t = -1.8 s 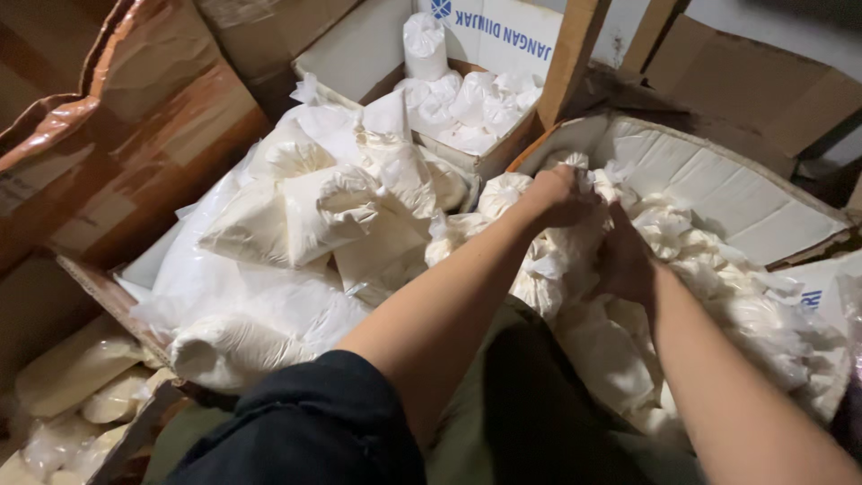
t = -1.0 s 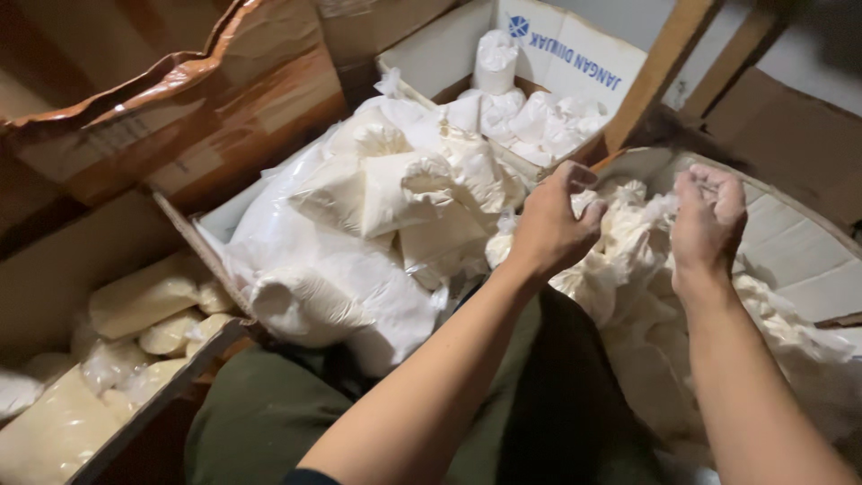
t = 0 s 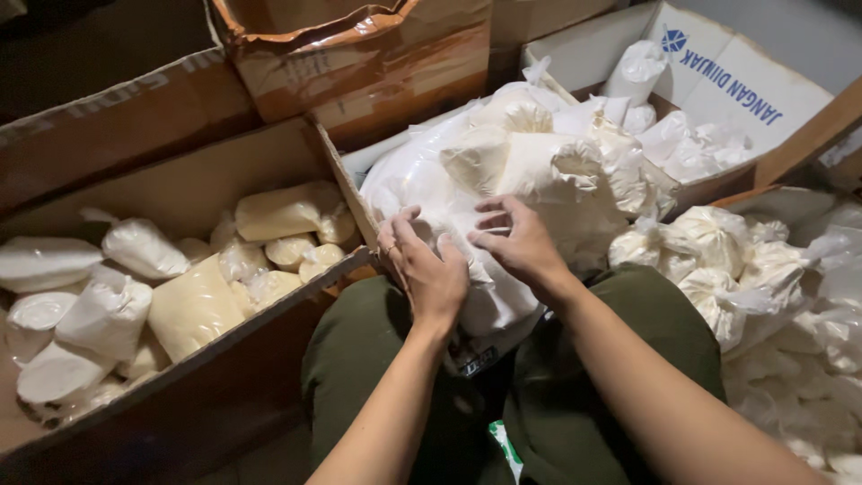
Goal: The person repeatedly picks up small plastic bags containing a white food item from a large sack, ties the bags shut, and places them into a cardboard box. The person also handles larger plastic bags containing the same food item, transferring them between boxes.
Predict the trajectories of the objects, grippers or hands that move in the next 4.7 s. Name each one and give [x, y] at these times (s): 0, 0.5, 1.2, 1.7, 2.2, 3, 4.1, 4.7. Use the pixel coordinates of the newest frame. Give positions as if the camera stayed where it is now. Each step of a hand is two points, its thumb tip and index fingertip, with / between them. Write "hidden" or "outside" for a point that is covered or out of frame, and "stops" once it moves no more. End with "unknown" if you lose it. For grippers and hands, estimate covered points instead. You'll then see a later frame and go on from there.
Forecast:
knotted plastic bag of cream-white powder: [438, 249] [435, 245] [435, 234] [475, 235] [539, 248] [580, 223] outside outside
left hand: [444, 236]/[414, 209] [426, 231]/[389, 223] [433, 232]/[388, 232] [463, 229]/[428, 219] [546, 229]/[534, 234] [592, 201]/[583, 200] outside/[849, 316] outside/[827, 371]
right hand: [472, 236]/[479, 210] [438, 271]/[444, 210] [431, 262]/[441, 208] [469, 248]/[486, 205] [561, 201]/[546, 203] [695, 180]/[620, 190] outside outside

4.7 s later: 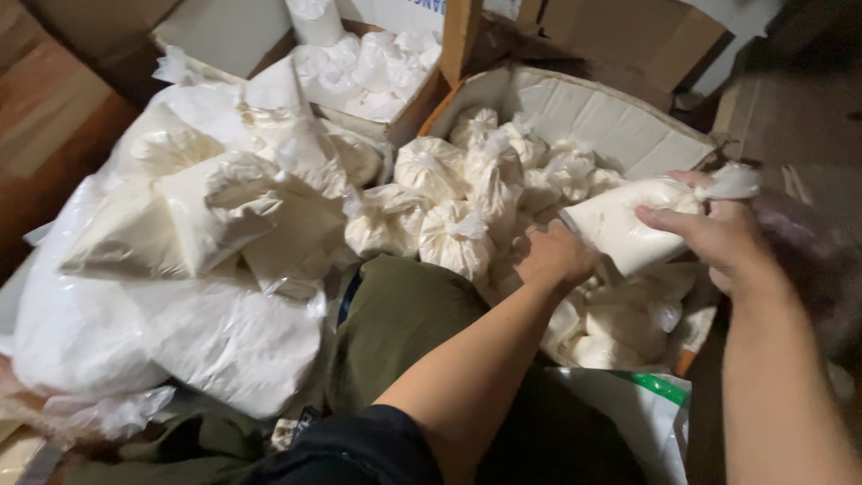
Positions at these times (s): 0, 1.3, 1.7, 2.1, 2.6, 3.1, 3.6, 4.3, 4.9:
knotted plastic bag of cream-white powder: [640, 222] [605, 254] [585, 286] [571, 319] [573, 322] [569, 327] [572, 327] [564, 330] [555, 325]
left hand: [592, 251]/[555, 230] [577, 301]/[571, 304] [571, 322]/[567, 326] [563, 328]/[559, 330] [562, 319]/[557, 315] [579, 321]/[575, 318] [582, 307]/[578, 302] [573, 317]/[569, 311] [565, 287]/[569, 264]
right hand: [644, 215]/[662, 179] [606, 262]/[612, 222] [583, 285]/[575, 252] [603, 316]/[572, 292] [580, 269]/[574, 285] [586, 296]/[587, 307] [576, 286]/[581, 298] [575, 299]/[580, 306] [571, 278]/[573, 281]

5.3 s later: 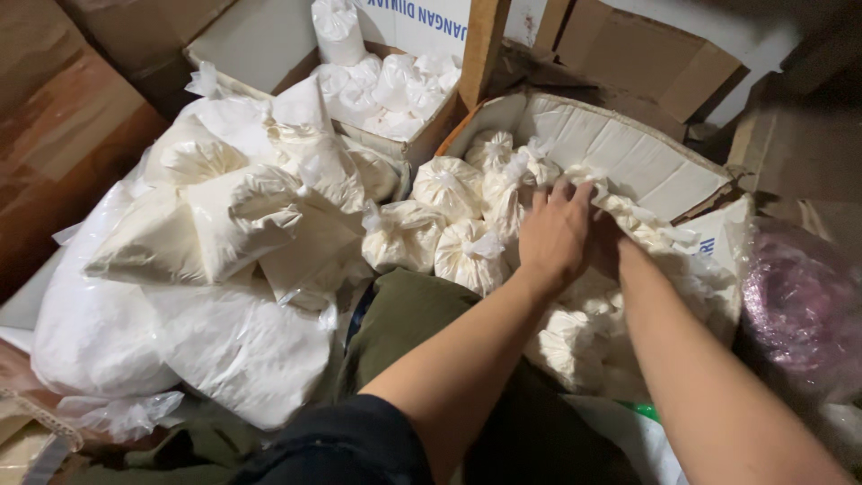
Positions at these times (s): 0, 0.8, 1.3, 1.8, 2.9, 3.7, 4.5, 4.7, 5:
knotted plastic bag of cream-white powder: [240, 216] [240, 216] [240, 216] [261, 194] [427, 169] [639, 205] [608, 298] [598, 304] [597, 309]
left hand: [593, 212]/[588, 180] [493, 193]/[499, 172] [254, 191]/[214, 165] [217, 207]/[182, 201] [364, 142]/[351, 163] [599, 170]/[563, 159] [599, 279]/[612, 301] [597, 288]/[600, 311] [597, 302]/[596, 326]
right hand: [568, 223]/[562, 221] [535, 186]/[539, 170] [341, 166]/[349, 142] [264, 190]/[284, 180] [423, 119]/[388, 143] [640, 177]/[626, 168] [606, 293]/[594, 281] [598, 300]/[582, 292] [596, 305]/[576, 298]

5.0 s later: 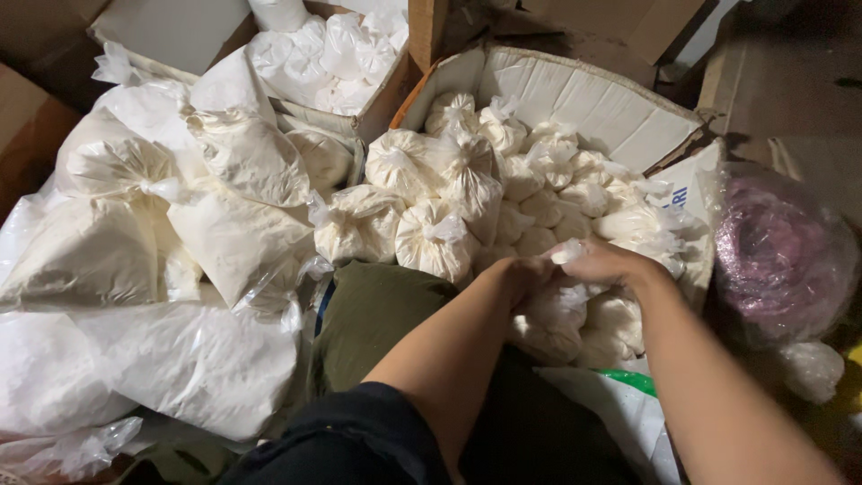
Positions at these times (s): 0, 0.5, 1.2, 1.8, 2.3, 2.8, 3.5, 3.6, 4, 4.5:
knotted plastic bag of cream-white powder: [252, 156] [252, 156] [252, 156] [252, 156] [245, 148] [226, 135] [233, 149] [232, 154] [269, 187] [358, 177]
left hand: [563, 265]/[564, 288] [559, 263]/[560, 286] [536, 191]/[554, 208] [374, 118]/[383, 121] [120, 161]/[132, 164] [111, 161]/[155, 146] [128, 187]/[176, 169] [167, 207]/[204, 190] [223, 233]/[232, 196] [303, 198]/[288, 168]
right hand: [562, 268]/[542, 263] [557, 282]/[545, 271] [556, 216]/[546, 214] [402, 133]/[394, 115] [180, 160]/[183, 111] [198, 183]/[204, 104] [222, 178]/[232, 98] [214, 176]/[216, 119] [217, 184]/[229, 153] [330, 144]/[335, 116]

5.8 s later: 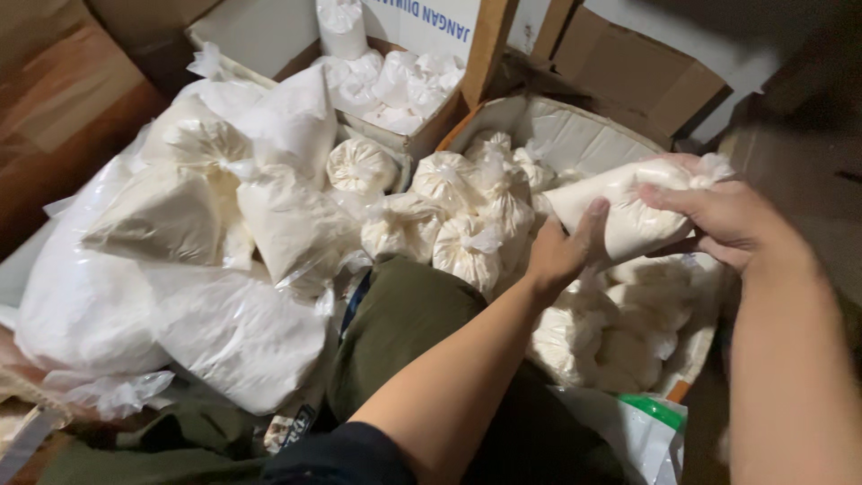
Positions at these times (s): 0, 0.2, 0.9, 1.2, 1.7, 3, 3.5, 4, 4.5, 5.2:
knotted plastic bag of cream-white powder: [586, 296] [589, 299] [598, 308] [602, 310] [595, 316] [592, 320] [589, 318] [591, 316] [586, 319] hidden
knotted plastic bag of cream-white powder: [622, 209] [625, 216] [616, 260] [609, 265] [600, 282] stops
left hand: [601, 204]/[592, 211] [587, 229]/[567, 246] [598, 304]/[576, 315] [592, 315]/[571, 324] [587, 326]/[566, 333] [580, 332]/[561, 335] [581, 339]/[563, 341] [580, 338]/[564, 341] [582, 335]/[567, 338] [598, 277]/[588, 276]
right hand: [647, 193]/[646, 170] [635, 205]/[641, 179] [620, 269]/[610, 232] [627, 275]/[598, 249] [603, 242]/[595, 258] [654, 248]/[657, 260] [635, 262]/[647, 261] [599, 233]/[591, 248] [583, 263]/[590, 274] [582, 248]/[587, 241]

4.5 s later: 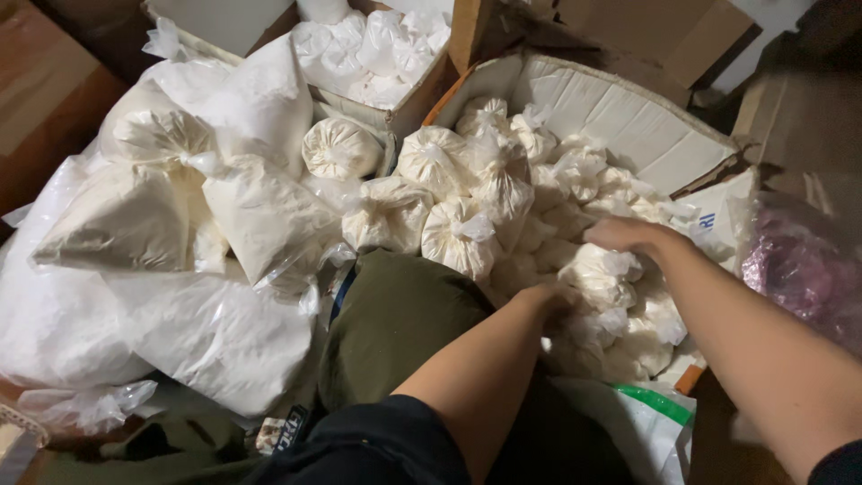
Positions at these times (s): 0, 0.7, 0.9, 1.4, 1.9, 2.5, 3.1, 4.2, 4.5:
knotted plastic bag of cream-white powder: [267, 216] [267, 216] [267, 216] [267, 216] [276, 200] [280, 212] [278, 225] [581, 221] [571, 255]
left hand: [586, 319]/[570, 321] [601, 258]/[591, 257] [595, 236]/[587, 233] [457, 172]/[459, 172] [218, 212]/[183, 205] [212, 210]/[227, 225] [203, 229]/[231, 215] [588, 249]/[570, 211] [544, 281]/[553, 251]
right hand: [587, 240]/[594, 251] [583, 227]/[589, 219] [576, 211]/[573, 203] [471, 162]/[470, 145] [235, 172]/[241, 147] [246, 203]/[273, 178] [230, 254]/[247, 169] [575, 249]/[560, 216] [544, 296]/[544, 281]

